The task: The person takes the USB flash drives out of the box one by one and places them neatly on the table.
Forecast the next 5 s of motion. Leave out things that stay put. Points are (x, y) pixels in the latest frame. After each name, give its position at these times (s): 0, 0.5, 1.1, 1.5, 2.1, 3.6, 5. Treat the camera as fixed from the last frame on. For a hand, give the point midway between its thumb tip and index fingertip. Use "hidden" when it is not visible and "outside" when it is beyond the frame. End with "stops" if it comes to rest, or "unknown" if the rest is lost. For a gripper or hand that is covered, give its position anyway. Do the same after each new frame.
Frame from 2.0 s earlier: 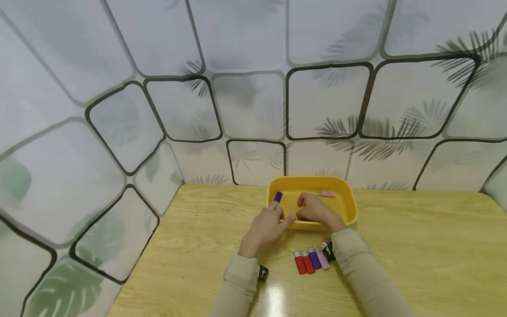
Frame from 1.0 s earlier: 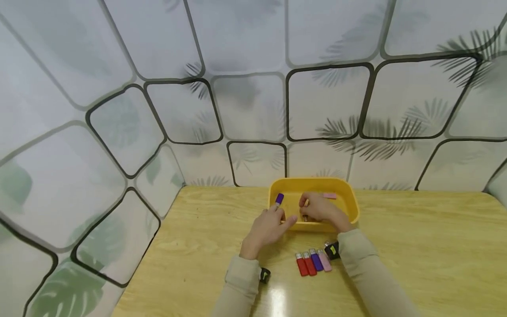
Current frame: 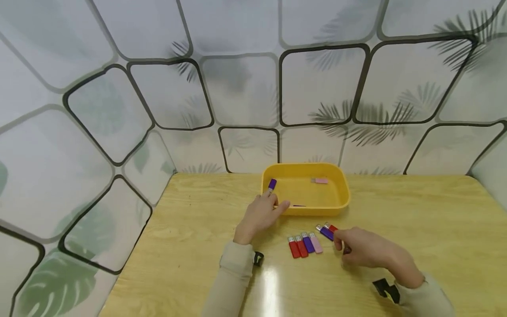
shiny purple USB flash drive: (344, 247) (341, 249) (340, 257) (340, 262) (335, 261) stops
pink USB flash drive: (319, 180) (319, 180) (319, 180) (319, 180) (319, 180) (318, 182) (322, 264)
right hand: (338, 259) (335, 250) (337, 243) (332, 251) (333, 253) (315, 190) (312, 266)

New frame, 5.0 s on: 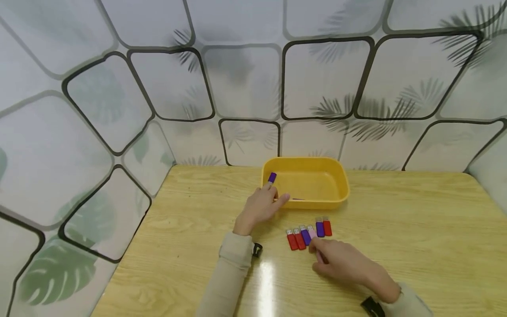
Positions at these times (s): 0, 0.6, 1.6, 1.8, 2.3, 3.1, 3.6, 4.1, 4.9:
blue USB flash drive: (272, 180) (272, 180) (274, 182) (277, 183) (307, 199) (304, 256) (302, 261) (305, 267) (312, 265)
right hand: (310, 259) (314, 258) (272, 186) (274, 186) (299, 203) (302, 262) (299, 265) (304, 268) unknown

